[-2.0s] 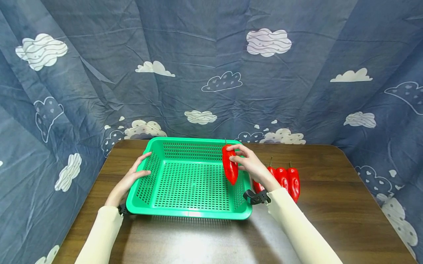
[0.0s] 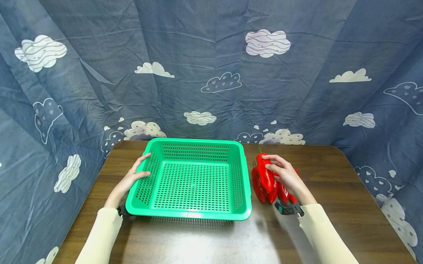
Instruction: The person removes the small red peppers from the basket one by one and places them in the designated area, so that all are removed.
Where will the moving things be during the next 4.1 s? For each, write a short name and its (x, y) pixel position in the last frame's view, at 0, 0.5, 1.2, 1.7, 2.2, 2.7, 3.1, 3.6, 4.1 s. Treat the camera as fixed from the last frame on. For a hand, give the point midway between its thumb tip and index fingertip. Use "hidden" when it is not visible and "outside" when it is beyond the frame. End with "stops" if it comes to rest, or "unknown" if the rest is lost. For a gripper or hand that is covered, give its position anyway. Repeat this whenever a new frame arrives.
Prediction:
small red pepper: (266, 172) (273, 174) (285, 177) (291, 177) (302, 180) (308, 184) (308, 187) (306, 188) (304, 187)
right hand: (270, 161) (277, 162) (288, 164) (295, 165) (305, 167) (312, 171) (312, 174) (310, 175) (308, 176)

